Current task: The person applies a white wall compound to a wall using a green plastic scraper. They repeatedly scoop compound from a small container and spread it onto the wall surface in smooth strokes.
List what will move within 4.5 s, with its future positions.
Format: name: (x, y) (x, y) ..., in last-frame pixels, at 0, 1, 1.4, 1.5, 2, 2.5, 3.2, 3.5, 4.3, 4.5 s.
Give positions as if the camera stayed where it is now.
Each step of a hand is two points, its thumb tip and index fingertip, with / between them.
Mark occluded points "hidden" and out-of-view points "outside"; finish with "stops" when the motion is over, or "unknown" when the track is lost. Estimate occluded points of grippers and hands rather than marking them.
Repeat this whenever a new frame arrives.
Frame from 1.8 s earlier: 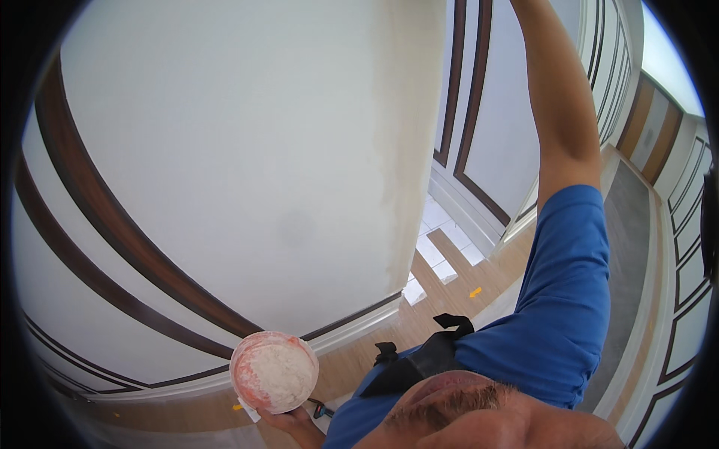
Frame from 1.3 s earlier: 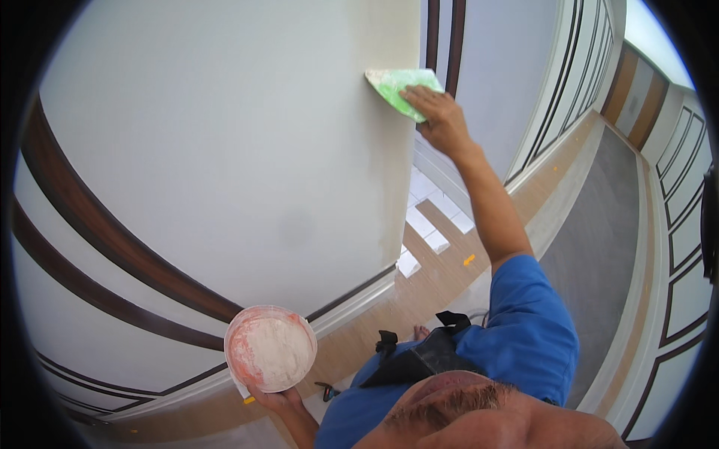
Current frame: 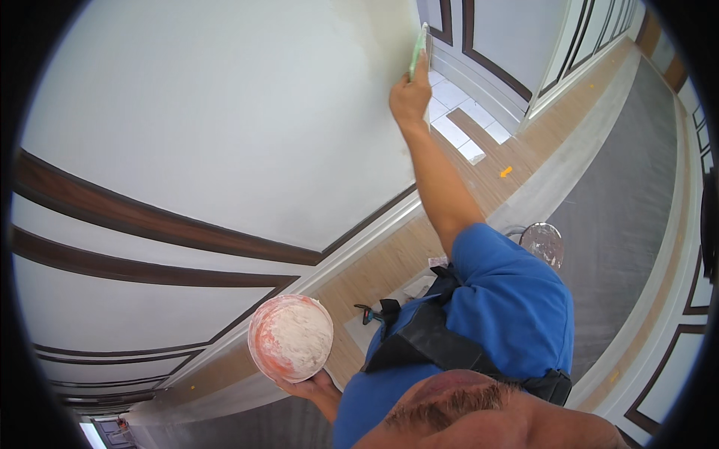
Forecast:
green plastic scraper: (419, 51) (427, 56) (424, 133) (436, 127) (382, 133) (417, 139) (325, 37) (415, 150) (420, 129) (377, 171)
right hand: (402, 77)/(416, 52) (427, 45)/(425, 39) (421, 135)/(418, 127) (431, 135)/(431, 125) (375, 161)/(383, 134) (426, 134)/(426, 126) (334, 44)/(335, 35) (427, 150)/(423, 141) (408, 143)/(425, 125) (385, 187)/(393, 163)

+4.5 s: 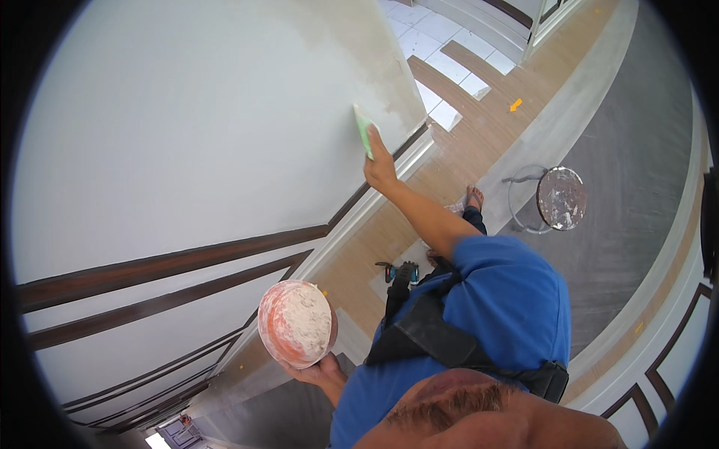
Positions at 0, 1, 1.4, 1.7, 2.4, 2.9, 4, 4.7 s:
green plastic scraper: (364, 130) (340, 87) (422, 131) (422, 120) (423, 131) (418, 114) (460, 149) (467, 134)
left hand: (284, 353)/(277, 334) (280, 352)/(276, 331) (282, 353)/(278, 333) (281, 353)/(276, 333) (293, 346)/(277, 334) (292, 342)/(278, 333) (281, 342)/(284, 319) (276, 343)/(282, 317)
right hand: (377, 145)/(380, 119) (347, 102)/(346, 94) (424, 130)/(426, 127) (424, 118)/(426, 114) (420, 131)/(419, 128) (421, 112)/(423, 107) (467, 156)/(466, 146) (476, 142)/(478, 130)

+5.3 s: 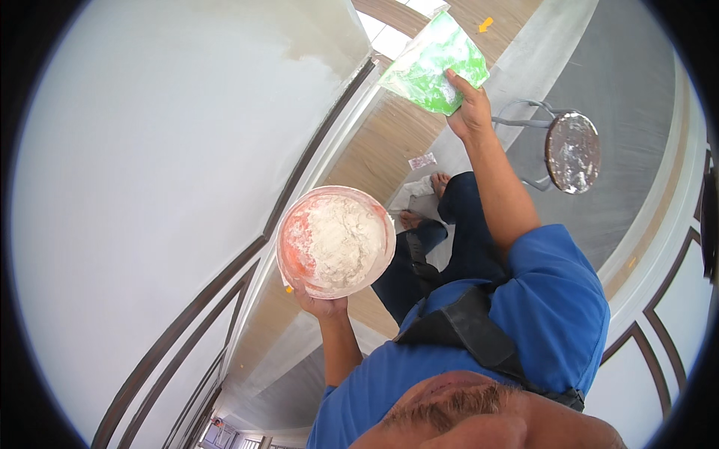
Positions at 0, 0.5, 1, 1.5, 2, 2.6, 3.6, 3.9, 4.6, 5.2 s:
green plastic scraper: (436, 64) (413, 66) (455, 33) (424, 48) (359, 25) (348, 73) (351, 48) (334, 8) (344, 50) (275, 123)
round red container of white compound: (336, 242) (319, 223) (278, 265) (300, 255) stops
left hand: (294, 279)/(296, 244) (286, 270)/(276, 230) (267, 315)/(249, 280) (283, 301)/(271, 270) (284, 304)/(271, 273) (282, 299)/(272, 270) stops
right hand: (450, 71)/(450, 56) (436, 70)/(434, 46) (495, 35)/(489, 15) (432, 55)/(425, 41) (355, 47)/(357, 16) (349, 84)/(343, 66) (334, 77)/(345, 35) (310, 44)/(332, 5) (342, 51)/(347, 20) (289, 147)/(277, 111)

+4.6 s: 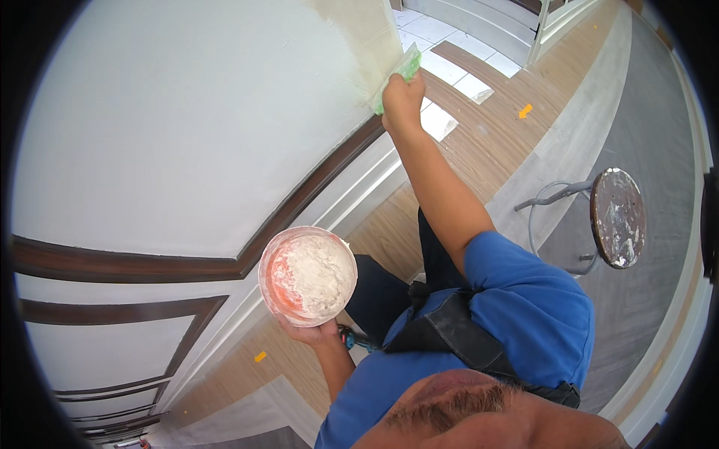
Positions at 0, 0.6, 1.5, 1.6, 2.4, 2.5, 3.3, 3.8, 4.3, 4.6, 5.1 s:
green plastic scraper: (394, 79) (318, 94) (368, 237) (366, 243) (372, 259) (372, 255) (379, 232) (392, 167) (345, 67) (328, 93) (345, 57)
round red container of white compound: (308, 276) (309, 278) (324, 261) (324, 261) (333, 249) (336, 247) (346, 241) (345, 251) (341, 265) (339, 269) (335, 277)
left hand: (275, 311)/(277, 282) (274, 311)/(276, 283) (303, 289)/(301, 267) (304, 288)/(302, 266) (314, 263)/(316, 246) (316, 260)/(320, 242) (310, 263)/(327, 235) (295, 281)/(311, 251) (293, 299)/(307, 265) unknown
right hand: (392, 77)/(399, 54) (325, 119)/(323, 87) (390, 239)/(363, 227) (386, 243)/(360, 233) (364, 261)/(362, 258) (367, 257)/(364, 254) (378, 221)/(369, 215) (405, 157)/(395, 141) (341, 86)/(354, 50) (329, 125)/(333, 85) (343, 79)/(343, 44)

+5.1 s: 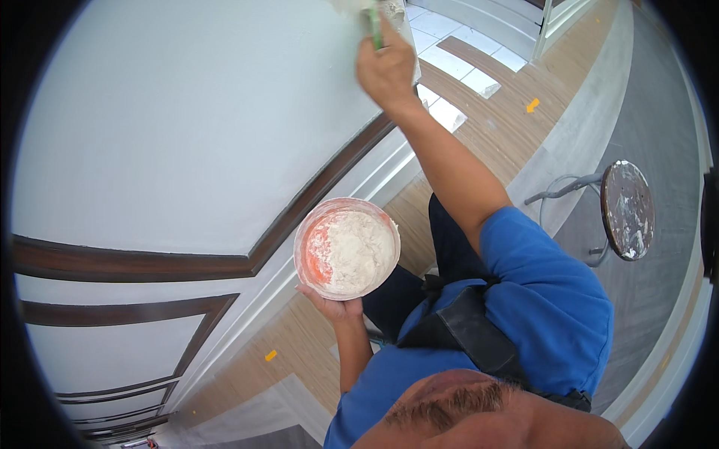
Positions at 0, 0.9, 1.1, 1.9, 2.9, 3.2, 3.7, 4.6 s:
green plastic scraper: (374, 22) (352, 85) (395, 80) (367, 2) outside outside outside (394, 2)
round red container of white compound: (347, 248) (338, 253) (338, 253) (338, 252) (331, 259) (329, 262) (330, 259) (331, 253)
right hand: (371, 41)/(373, 11) (353, 107)/(359, 70) (402, 71)/(408, 54) (359, 17)/outside outside outside outside (407, 19)/(395, 5)

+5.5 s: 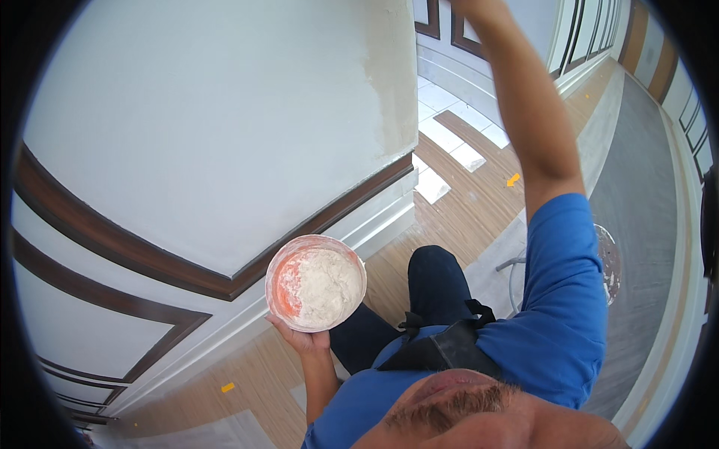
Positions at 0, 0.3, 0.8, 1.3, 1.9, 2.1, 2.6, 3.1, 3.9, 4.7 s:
green plastic scraper: hidden hidden (383, 97) hidden hidden hidden (387, 99) (424, 78) (398, 136) hidden
round red container of white compound: (316, 283) (309, 292) (309, 290) (305, 297) (308, 294) stops
right hand: outside outside (412, 101)/(392, 84) (399, 5)/outside outside outside (407, 120)/(381, 103) (421, 89)/(420, 78) (408, 124)/(406, 120) outside

